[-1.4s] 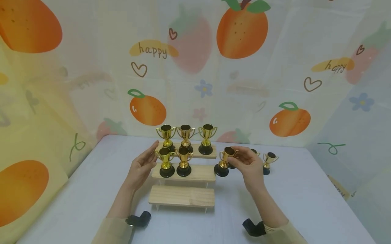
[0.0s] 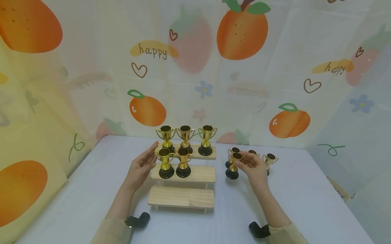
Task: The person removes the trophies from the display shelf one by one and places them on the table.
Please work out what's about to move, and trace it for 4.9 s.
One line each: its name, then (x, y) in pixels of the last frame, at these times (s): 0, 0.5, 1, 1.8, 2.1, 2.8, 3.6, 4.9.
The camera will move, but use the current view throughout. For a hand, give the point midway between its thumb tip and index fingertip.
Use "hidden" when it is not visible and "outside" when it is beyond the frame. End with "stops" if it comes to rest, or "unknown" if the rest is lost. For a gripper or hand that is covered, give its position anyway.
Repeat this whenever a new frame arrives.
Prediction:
right hand: (234, 158) (233, 160) (233, 160) (232, 162) (233, 162) (233, 164) (233, 165) (236, 150)

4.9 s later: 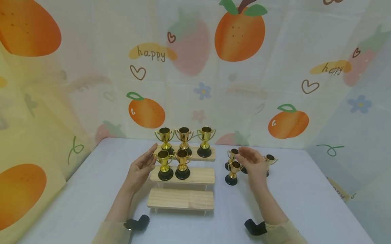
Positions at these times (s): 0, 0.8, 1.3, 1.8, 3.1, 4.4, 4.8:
small rose-gold trophy with black base: (183, 165) (183, 165) (183, 165) (182, 165) (182, 165) (197, 167) (203, 168)
right hand: (235, 151) (208, 153) (188, 156) (180, 156) (178, 156) (193, 158) (200, 159)

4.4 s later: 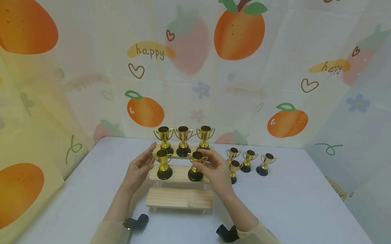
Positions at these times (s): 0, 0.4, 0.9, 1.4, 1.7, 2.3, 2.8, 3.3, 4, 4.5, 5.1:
small rose-gold trophy with black base: (196, 166) (203, 167) (212, 167) (223, 167) (230, 163) (244, 162) (251, 163) (254, 165) (253, 170) (252, 172) (250, 174)
right hand: (193, 157) (199, 159) (209, 159) (221, 159) (228, 156) (241, 154) (250, 154) (252, 157) (250, 161) (250, 163) (248, 166)

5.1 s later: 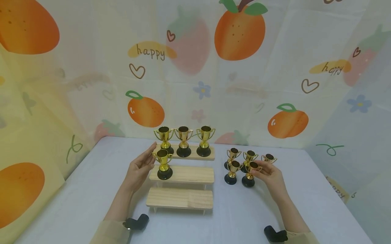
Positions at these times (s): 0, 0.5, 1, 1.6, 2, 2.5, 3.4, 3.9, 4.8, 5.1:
right hand: (248, 167) (247, 167) (247, 167) (249, 167) (249, 165) (255, 156) (233, 158) (201, 163) (167, 156) (164, 156)

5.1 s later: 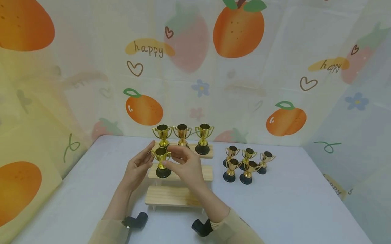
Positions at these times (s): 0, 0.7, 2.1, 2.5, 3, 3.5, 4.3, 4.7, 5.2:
small yellow-gold trophy with black base: (162, 163) (162, 162) (162, 162) (165, 163) (174, 165) (190, 166) (218, 165) (231, 163) (245, 163)
right hand: (162, 154) (159, 153) (158, 154) (161, 154) (170, 157) (187, 159) (217, 158) (230, 157) (244, 157)

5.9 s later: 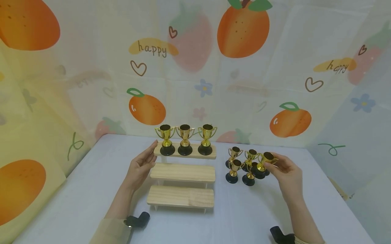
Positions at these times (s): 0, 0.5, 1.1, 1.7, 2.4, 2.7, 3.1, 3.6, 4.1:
small yellow-gold trophy with black base: (263, 165) (270, 165) (278, 167) (274, 173) (272, 175) stops
right hand: (262, 159) (270, 159) (277, 160) (273, 164) (271, 167) stops

